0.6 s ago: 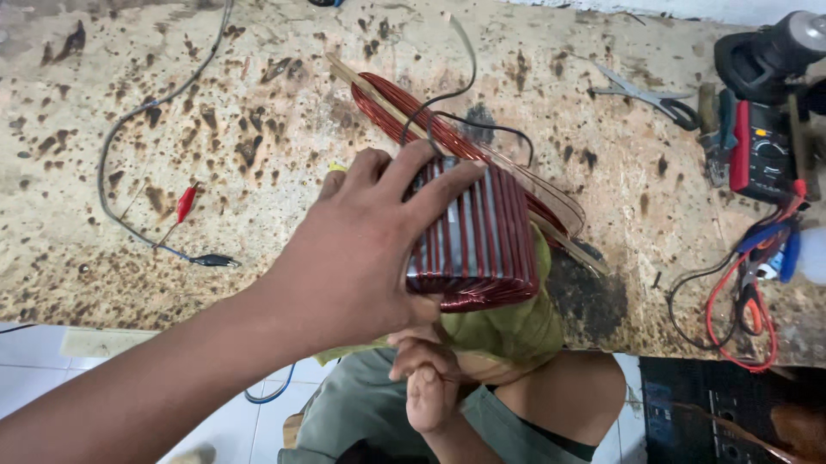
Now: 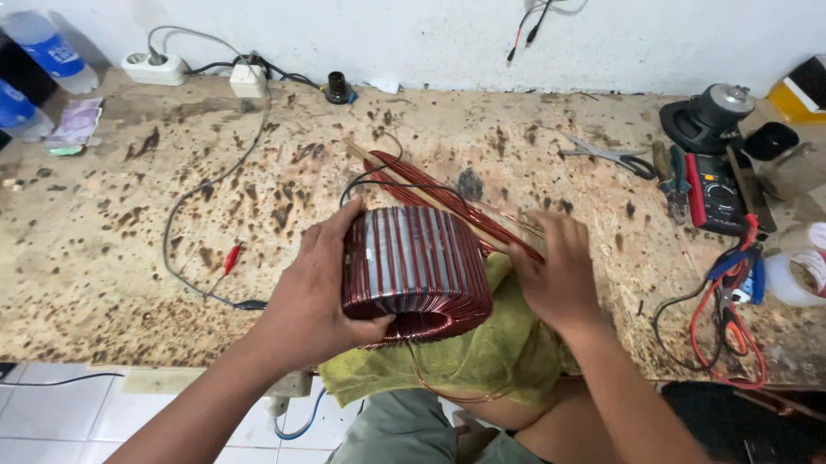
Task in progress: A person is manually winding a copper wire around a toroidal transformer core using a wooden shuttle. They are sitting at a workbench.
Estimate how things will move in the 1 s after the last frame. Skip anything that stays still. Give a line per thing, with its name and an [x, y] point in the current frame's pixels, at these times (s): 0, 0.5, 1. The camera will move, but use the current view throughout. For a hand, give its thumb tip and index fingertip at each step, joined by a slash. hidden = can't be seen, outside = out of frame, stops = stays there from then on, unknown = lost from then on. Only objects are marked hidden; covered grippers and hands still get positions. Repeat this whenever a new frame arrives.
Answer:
wooden shuttle wound with copper wire: [454, 213] [465, 170] [557, 381]
left hand: [389, 324]/[359, 201] [383, 325]/[355, 219] [401, 329]/[364, 215]
right hand: [512, 256]/[526, 227] [502, 228]/[535, 205] [586, 356]/[589, 364]

